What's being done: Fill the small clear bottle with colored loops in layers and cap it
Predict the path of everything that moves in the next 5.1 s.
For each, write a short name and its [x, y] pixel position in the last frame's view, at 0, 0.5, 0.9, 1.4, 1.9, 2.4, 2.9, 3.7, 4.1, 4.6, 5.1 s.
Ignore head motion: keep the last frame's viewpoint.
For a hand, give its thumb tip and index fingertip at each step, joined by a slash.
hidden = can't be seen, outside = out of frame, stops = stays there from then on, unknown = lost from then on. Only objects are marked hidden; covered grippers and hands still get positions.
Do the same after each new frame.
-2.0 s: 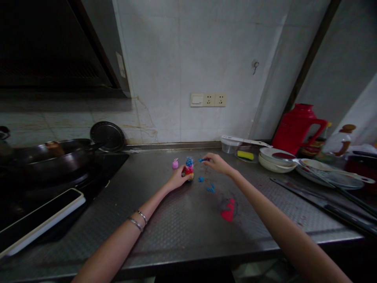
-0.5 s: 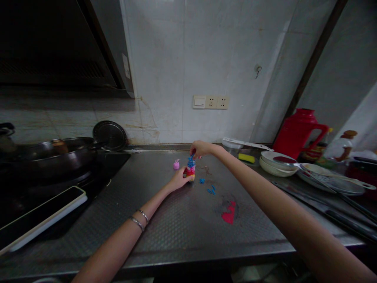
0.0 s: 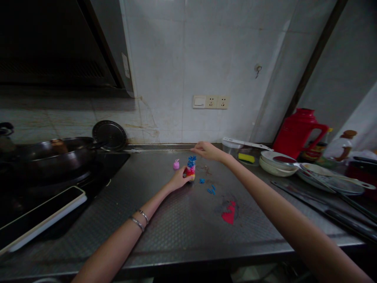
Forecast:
small clear bottle with colored loops: [191, 171] [191, 172] [191, 172] [191, 172] [190, 171] [180, 165] [182, 165] [192, 171] stops
single blue loop: hidden hidden hidden hidden hidden [190, 175] [189, 175] [193, 156] hidden hidden hidden
left hand: [194, 177]/[192, 172] [194, 177]/[192, 172] [194, 177]/[192, 172] [193, 177]/[192, 171] [193, 177]/[191, 170] [184, 168]/[181, 163] [185, 170]/[183, 164] [194, 178]/[192, 172] stops
right hand: [192, 151]/[195, 156] [192, 156]/[192, 161] [186, 154]/[192, 164] [190, 153]/[192, 161] [193, 147]/[192, 154] [192, 170]/[191, 168] [190, 174]/[187, 171] [194, 157]/[192, 154] [192, 156]/[196, 162] [195, 156]/[196, 160] [214, 185]/[213, 181]

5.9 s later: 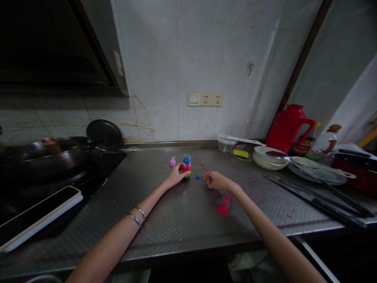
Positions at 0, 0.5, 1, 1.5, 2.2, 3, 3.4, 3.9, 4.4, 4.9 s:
bunch of blue loops: [202, 168] [199, 156] [186, 158] hidden hidden hidden hidden hidden hidden hidden
bunch of blue loops: [198, 176] [198, 176] [198, 176] [198, 176] [197, 176] [188, 154] [187, 158] hidden hidden hidden
right hand: [211, 187]/[205, 182] [200, 159]/[199, 154] [189, 156]/[185, 154] [198, 170]/[195, 165] [199, 177]/[196, 177] [191, 154]/[188, 153] [187, 155]/[187, 155] [184, 153]/[186, 159] [189, 147]/[188, 152] [176, 157]/[174, 155]

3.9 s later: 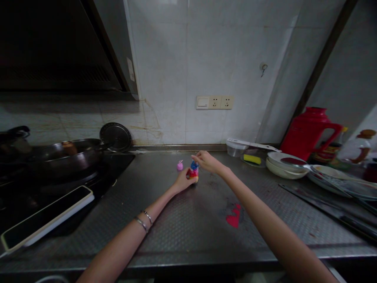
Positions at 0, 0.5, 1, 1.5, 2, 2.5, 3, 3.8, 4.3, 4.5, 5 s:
pink bottle cap: [180, 166] [180, 166] [180, 166] [179, 167] [190, 155] [195, 154] [195, 159] stops
right hand: [192, 158]/[194, 163] [197, 151]/[197, 157] [184, 161]/[182, 159] [180, 169]/[179, 165] [189, 157]/[190, 154] [195, 158]/[192, 152] [195, 163]/[192, 156] [195, 164]/[192, 156] [195, 163]/[191, 156] [194, 163]/[191, 156] [191, 164]/[196, 151]

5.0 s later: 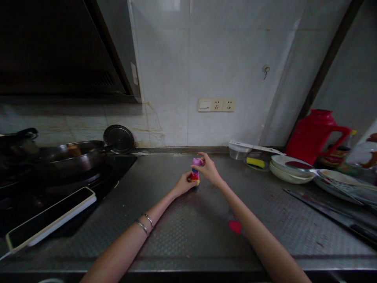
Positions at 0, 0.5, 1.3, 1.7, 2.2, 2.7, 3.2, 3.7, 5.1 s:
right hand: [192, 167]/[197, 154] [206, 153]/[203, 149] [195, 165]/[197, 156] [197, 166]/[197, 155] [195, 166]/[196, 157] [195, 165]/[194, 159] [197, 165]/[194, 159] [200, 160]/[198, 150] [199, 167]/[197, 153]

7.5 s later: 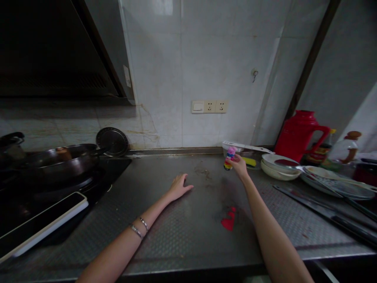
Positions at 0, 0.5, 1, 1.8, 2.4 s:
left hand: [192, 187]/[189, 176] [188, 186]/[189, 179] [188, 185]/[189, 179] [181, 176]/[184, 171] [179, 185]/[179, 181]

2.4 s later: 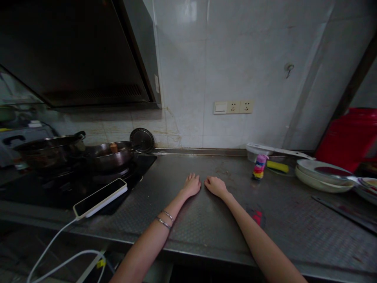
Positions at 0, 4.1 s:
small clear bottle with colored loops: [258, 171] [243, 165]
pink bottle cap: [261, 160] [246, 154]
left hand: [200, 182]/[200, 179] [203, 223]/[207, 222]
right hand: [207, 181]/[207, 185] [238, 168]/[244, 162]

